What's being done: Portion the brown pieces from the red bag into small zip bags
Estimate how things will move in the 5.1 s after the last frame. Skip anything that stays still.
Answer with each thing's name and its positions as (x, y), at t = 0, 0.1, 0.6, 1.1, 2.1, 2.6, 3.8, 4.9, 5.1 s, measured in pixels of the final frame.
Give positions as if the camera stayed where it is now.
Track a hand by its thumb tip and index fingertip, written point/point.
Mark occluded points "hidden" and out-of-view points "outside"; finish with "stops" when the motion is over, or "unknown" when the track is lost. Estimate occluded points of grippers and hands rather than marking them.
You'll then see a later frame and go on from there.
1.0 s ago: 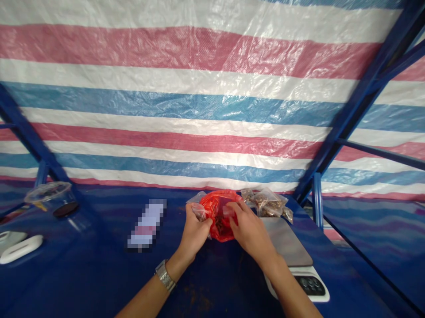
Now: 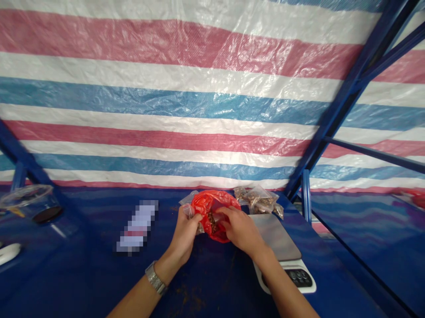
red plastic bag: (214, 213) (215, 213) (215, 215) (217, 216) (217, 216) hidden (223, 212) (218, 208) (219, 208)
small clear measuring cup: (218, 216) (218, 216) (216, 215) (210, 209) (217, 212) (220, 217) (215, 205) (221, 212) (222, 214)
small clear zip bag: (192, 215) (193, 215) (193, 208) (204, 215) (188, 207) hidden (203, 215) (195, 214) (194, 212)
left hand: (206, 216)/(205, 205) (208, 216)/(207, 205) (203, 214)/(198, 202) (209, 221)/(209, 209) (195, 203)/(192, 201) unknown
right hand: (226, 221)/(216, 213) (225, 223)/(215, 215) (224, 221)/(217, 215) (216, 213)/(207, 206) (226, 214)/(215, 207) (223, 217)/(216, 210) (220, 210)/(215, 203) (228, 216)/(219, 208) (230, 219)/(221, 210)

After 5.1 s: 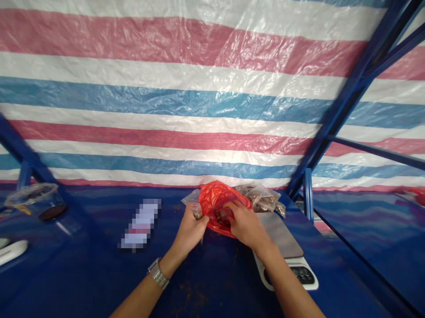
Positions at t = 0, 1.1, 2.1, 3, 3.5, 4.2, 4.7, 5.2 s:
small clear measuring cup: (224, 213) (222, 213) (217, 202) (220, 214) (222, 220) stops
small clear zip bag: (196, 211) (197, 221) (203, 214) (203, 212) (240, 205) (272, 227) (272, 227) (270, 224)
left hand: (211, 217)/(206, 205) (208, 218)/(205, 214) (211, 214)/(208, 208) (207, 203)/(206, 193) (217, 217)/(218, 201) (210, 213)/(212, 214) (209, 214)/(213, 216) (226, 233)/(229, 237)
right hand: (232, 218)/(223, 209) (225, 218)/(220, 209) (222, 206)/(215, 198) (214, 214)/(211, 198) (238, 206)/(235, 195) (277, 196)/(273, 197) (272, 222)/(266, 211) (270, 235)/(266, 220)

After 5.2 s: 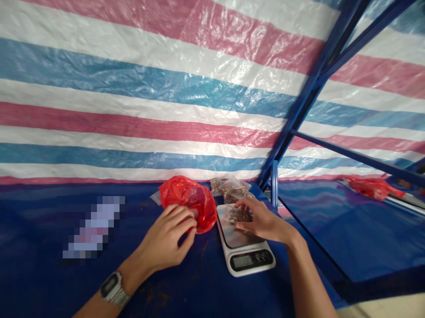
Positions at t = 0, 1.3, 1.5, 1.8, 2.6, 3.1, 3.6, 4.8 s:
small clear zip bag: (238, 214) (228, 202) (234, 214) (237, 216) (236, 214) (236, 214) (235, 220) (188, 211)
left hand: (192, 228)/(196, 231) (191, 234)/(192, 241) (191, 232)/(194, 239) (190, 228)/(193, 237) (188, 226)/(193, 231) (189, 228)/(194, 233) (193, 233)/(199, 238) (180, 207)/(184, 202)
right hand: (237, 224)/(235, 210) (225, 209)/(222, 192) (239, 220)/(236, 198) (246, 194)/(244, 191) (238, 214)/(235, 200) (256, 199)/(249, 201) (244, 211)/(240, 204) (191, 204)/(192, 207)

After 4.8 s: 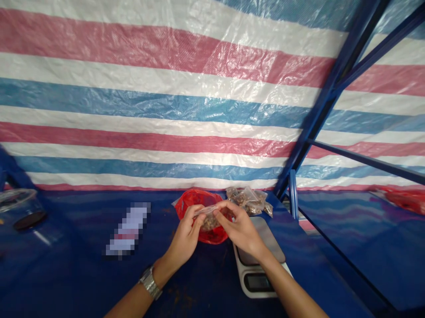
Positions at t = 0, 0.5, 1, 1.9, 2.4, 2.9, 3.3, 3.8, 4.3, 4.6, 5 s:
red plastic bag: (203, 215) (203, 215) (203, 215) (209, 216) (210, 219) (207, 216) (206, 215) (199, 229) (205, 230) stops
small clear zip bag: (210, 218) (209, 223) (210, 223) (251, 201) stops
left hand: (203, 214)/(205, 210) (204, 214)/(207, 212) (206, 214)/(208, 213) (192, 208)/(192, 199) (191, 222)/(200, 205) (193, 212)/(194, 195) (180, 212)/(194, 200) (188, 209)/(190, 211) (191, 220)/(199, 212) (192, 223)/(196, 218) (195, 225)/(200, 214)
right hand: (213, 211)/(214, 214) (211, 213)/(211, 216) (212, 213)/(211, 217) (253, 193)/(251, 192) (220, 226)/(214, 212) (228, 222)/(209, 206) (229, 220)/(207, 215) (216, 231)/(206, 225) (221, 227)/(210, 222) (223, 228)/(214, 224) (220, 234)/(209, 226)

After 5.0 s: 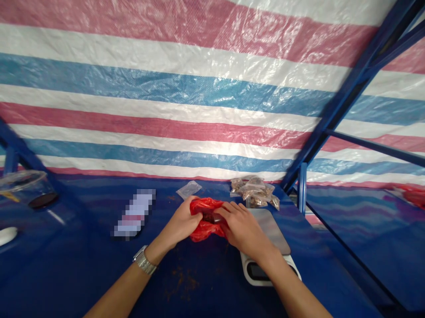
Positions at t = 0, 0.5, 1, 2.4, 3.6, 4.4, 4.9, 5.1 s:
red plastic bag: (208, 220) (207, 217) (206, 217) (206, 219) (208, 219) (209, 233) stops
small clear measuring cup: (216, 216) (215, 211) (212, 211) (215, 213) (213, 212) (216, 213) (214, 203) (214, 198)
small clear zip bag: (189, 189) (189, 189) (189, 189) (189, 189) (189, 189) (188, 188) (168, 168) (189, 177)
left hand: (200, 212)/(205, 202) (206, 208)/(207, 194) (207, 203)/(206, 193) (197, 210)/(201, 210) (210, 208)/(207, 205) (187, 198)/(188, 189) (178, 176)/(175, 178) (193, 183)/(189, 186)
right hand: (224, 222)/(214, 214) (217, 219)/(214, 211) (215, 220)/(212, 209) (224, 219)/(216, 209) (217, 218)/(214, 211) (222, 219)/(217, 211) (219, 210)/(216, 200) (219, 207)/(217, 195)

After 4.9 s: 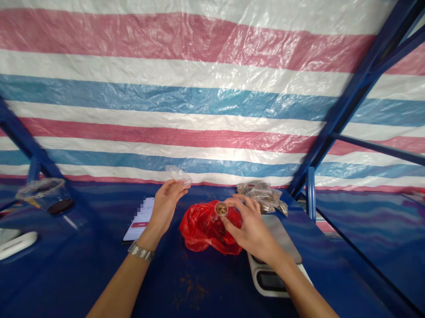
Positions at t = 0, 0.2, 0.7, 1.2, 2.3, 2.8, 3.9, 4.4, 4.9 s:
red plastic bag: (209, 228) (209, 228) (209, 228) (209, 228) (209, 228) (209, 228) (215, 226) (208, 223) (202, 221)
small clear measuring cup: (221, 209) (222, 205) (227, 207) (224, 208) (223, 202) (225, 203) (233, 221) (220, 207) (223, 221)
small clear zip bag: (178, 176) (198, 185) (211, 195) (218, 208) (217, 206) (218, 210) hidden hidden (192, 221)
left hand: (186, 183)/(182, 184) (200, 190)/(196, 192) (219, 203)/(218, 210) (221, 216)/(221, 198) (222, 213)/(219, 200) (225, 215)/(222, 203) unknown
right hand: (226, 216)/(223, 206) (226, 213)/(224, 201) (226, 214)/(224, 202) (224, 214)/(219, 200) (229, 209)/(225, 192) (230, 209)/(224, 193) (244, 225)/(234, 224) (224, 216)/(213, 201) (230, 228)/(219, 219)

